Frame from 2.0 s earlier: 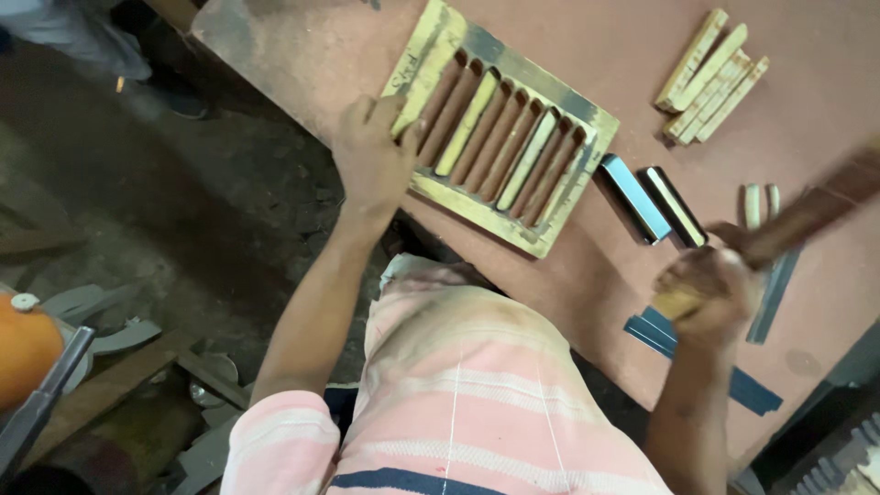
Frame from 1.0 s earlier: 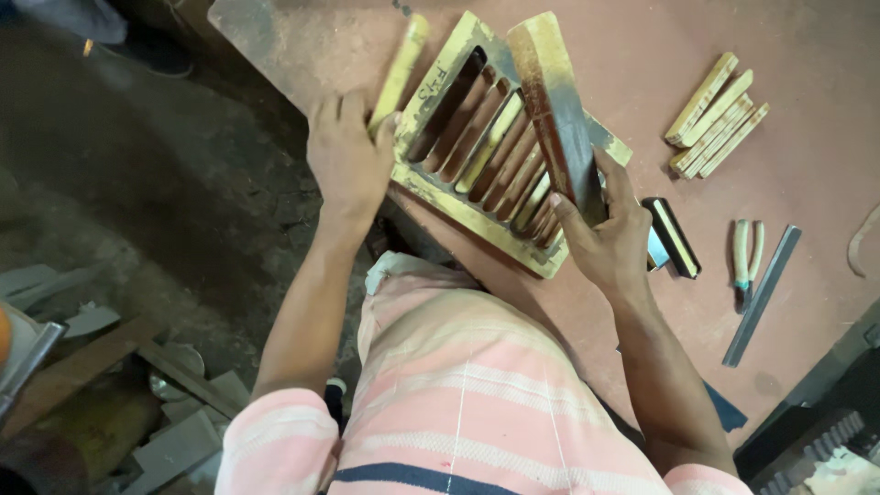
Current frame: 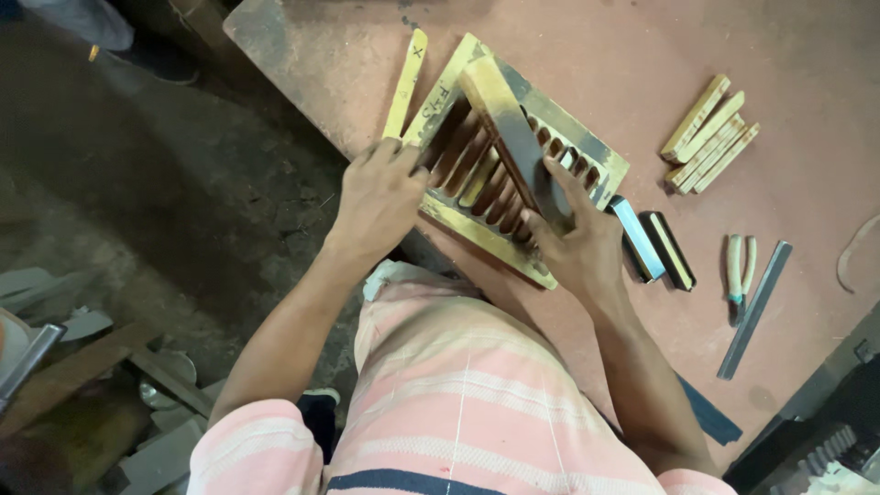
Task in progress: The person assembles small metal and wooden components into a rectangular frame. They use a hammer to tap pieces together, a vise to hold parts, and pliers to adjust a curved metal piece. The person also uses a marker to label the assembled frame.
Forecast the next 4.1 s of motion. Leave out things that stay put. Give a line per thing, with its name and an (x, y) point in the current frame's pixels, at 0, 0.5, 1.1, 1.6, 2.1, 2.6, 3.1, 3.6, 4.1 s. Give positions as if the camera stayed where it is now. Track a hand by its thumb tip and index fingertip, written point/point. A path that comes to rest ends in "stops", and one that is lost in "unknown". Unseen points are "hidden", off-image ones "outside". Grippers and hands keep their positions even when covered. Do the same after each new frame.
flat yellow stick marked X: (406, 85) (424, 86) (470, 110) (464, 114) (469, 115) (462, 113) (497, 144) stops
long dark-stained wooden mallet block: (517, 144) (731, 293) (714, 303) (586, 147) (540, 133) (529, 125) (693, 150) (624, 172) (638, 112)
left hand: (419, 185)/(418, 179) (416, 118)/(401, 109) (459, 150)/(450, 131) (451, 159)/(436, 149) (455, 156)/(446, 147) (453, 158)/(442, 144) (448, 197)/(367, 151) (467, 223)/(385, 168) (472, 235)/(388, 180)
right hand: (530, 222)/(557, 165) (649, 299)/(675, 285) (625, 296)/(656, 280) (579, 237)/(610, 206) (546, 214)/(588, 149) (544, 203)/(577, 145) (652, 212)/(641, 164) (537, 195)/(538, 172) (622, 99)/(634, 86)

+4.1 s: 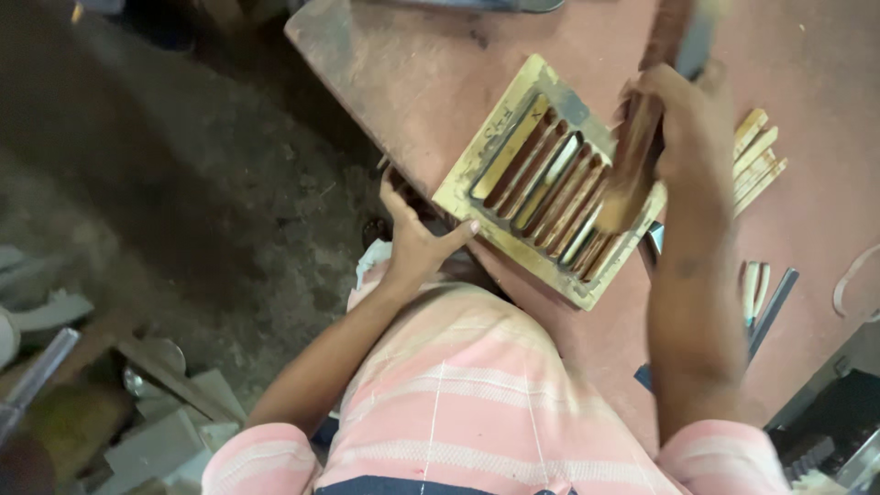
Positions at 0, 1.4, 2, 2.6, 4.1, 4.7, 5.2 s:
yellow slotted rectangular frame: (553, 182) (553, 182) (553, 182) (553, 182) (553, 182) (553, 182) (608, 208)
flat yellow stick marked X: (512, 147) (512, 147) (512, 147) (512, 147) (512, 147) (512, 147) (567, 161)
long dark-stained wooden mallet block: (653, 103) (727, 94) stops
pliers with cream handles: (752, 302) (776, 284) (711, 187) (653, 138) (779, 140) (722, 137) (758, 220)
left hand: (477, 224)/(391, 163) (491, 157)/(498, 123) (528, 195)/(529, 161) (536, 201)/(534, 163) (490, 223)/(412, 166) (484, 219)/(409, 160) (575, 190)/(590, 133)
right hand: (642, 89)/(654, 76) (749, 261)/(772, 254) (728, 135)/(746, 158) (661, 68)/(693, 84) (751, 99)/(769, 108) (681, 86)/(712, 105) (752, 184)/(784, 194)

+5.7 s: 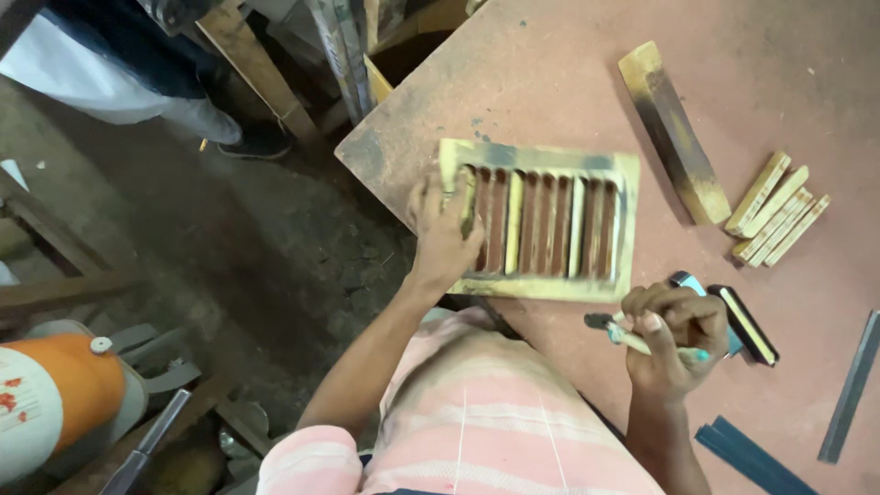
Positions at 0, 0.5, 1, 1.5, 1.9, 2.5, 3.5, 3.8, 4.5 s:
yellow slotted rectangular frame: (539, 220) (572, 183) (548, 168) (548, 162) (547, 167) (536, 152) (529, 152) stops
flat yellow stick marked X: (467, 213) (509, 212) (491, 208) (497, 195) (495, 200) (482, 183) (483, 196) (483, 200) (482, 181)
pliers with cream handles: (639, 336) (619, 316) (607, 267) (581, 232) (559, 232) (474, 233) (500, 244) (559, 192) (539, 198)
left hand: (479, 221)/(469, 171) (531, 241)/(530, 184) (497, 265)/(509, 204) (505, 256)/(517, 195) (503, 260)/(516, 201) (505, 149)/(489, 106) (503, 157)/(467, 108) (490, 163)/(471, 126) (500, 254)/(481, 220)
right hand: (646, 311)/(668, 317) (643, 317)/(619, 291) (667, 259)/(649, 256) (657, 256)/(619, 228) (595, 253)/(591, 222) (448, 219)/(466, 200) (460, 240)/(484, 225) (601, 180)/(581, 146) (583, 185)/(560, 165)

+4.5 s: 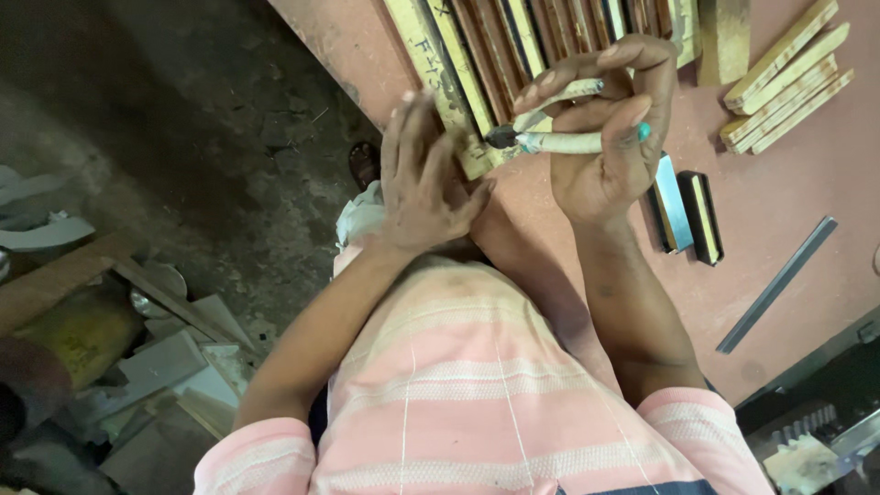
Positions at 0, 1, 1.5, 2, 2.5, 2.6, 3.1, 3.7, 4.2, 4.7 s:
yellow slotted rectangular frame: (539, 34) (551, 62) (550, 91) (571, 89) (566, 75) (569, 71) (562, 50) (554, 36) (560, 37) (539, 5)
flat yellow stick marked X: (465, 69) (468, 86) (481, 96) (483, 107) (483, 95) (485, 95) (475, 74) (469, 54) (470, 59) (443, 44)
pliers with cream handles: (561, 121) (561, 114) (553, 124) (546, 151) (545, 141) (546, 140) (564, 126) (588, 133) (655, 204) (619, 252)
left hand: (483, 177)/(460, 131) (487, 176)/(464, 120) (477, 184)/(473, 122) (461, 185)/(482, 141) (467, 177)/(480, 137) (469, 175)/(480, 136) (479, 186)/(474, 129) (478, 176)/(468, 112) (464, 180)/(471, 115) (446, 155)/(471, 78)
right hand: (640, 110)/(602, 64) (611, 90)/(570, 117) (577, 102)/(559, 104) (532, 174)/(550, 135) (535, 159)/(560, 128) (536, 157)/(561, 129) (559, 124)/(558, 76) (679, 108)/(604, 96) (654, 166)/(632, 148) (589, 248)/(623, 228)

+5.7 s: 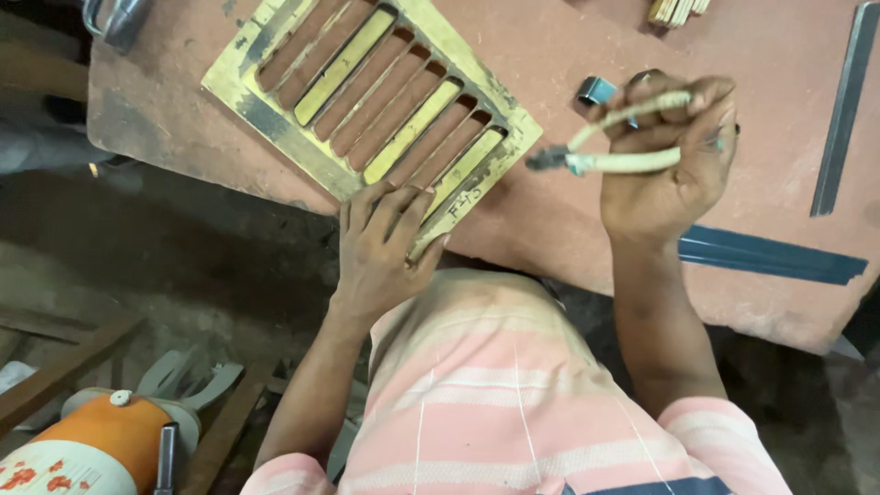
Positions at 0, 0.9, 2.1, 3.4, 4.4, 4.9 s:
yellow slotted rectangular frame: (374, 104) (374, 111) (388, 100) (432, 175) (436, 183) (440, 182)
flat yellow stick marked X: (454, 177) hidden (464, 178) (531, 202) (528, 215) (522, 218)
pliers with cream handles: (612, 143) (472, 209) (451, 185) (637, 158) (655, 151) (651, 177)
left hand: (439, 237)/(428, 192) (468, 186)/(465, 152) (442, 196)/(459, 156) (456, 294)/(471, 207) (452, 272)/(492, 221) (444, 275)/(492, 224)
right hand: (723, 112)/(681, 112) (427, 223)/(420, 178) (368, 200)/(401, 179) (740, 198)/(704, 165) (738, 166)/(745, 125) (707, 205)/(708, 172)

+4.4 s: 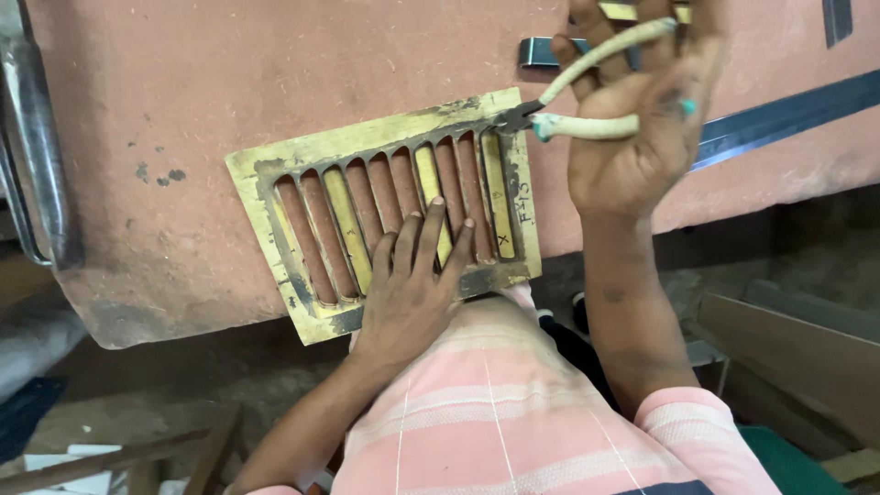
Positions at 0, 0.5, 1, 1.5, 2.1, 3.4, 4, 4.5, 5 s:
yellow slotted rectangular frame: (392, 213) (395, 211) (396, 209) (392, 212) (349, 206) (334, 207) (338, 210) (345, 201) (347, 216)
flat yellow stick marked X: (498, 194) (494, 199) (502, 213) (486, 196) (454, 215) (449, 221) (447, 218) (452, 211) (437, 215)
pliers with cream handles: (588, 99) (598, 129) (568, 202) (626, 96) (533, 141) (546, 141) (556, 131) (581, 193) (789, 17)
left hand: (454, 285)/(465, 223) (449, 290)/(466, 226) (460, 293)/(467, 232) (444, 292)/(458, 233) (426, 319)/(408, 226) (412, 316)/(396, 233) (415, 315)/(397, 232) (459, 297)/(429, 222) (471, 260)/(429, 203)
right hand: (691, 79)/(680, 18) (674, 135)/(661, 88) (506, 226)/(526, 209) (742, 60)/(683, 40) (585, 126)/(524, 113) (666, 132)/(623, 89) (681, 102)/(638, 54) (573, 167)/(570, 158) (736, 24)/outside

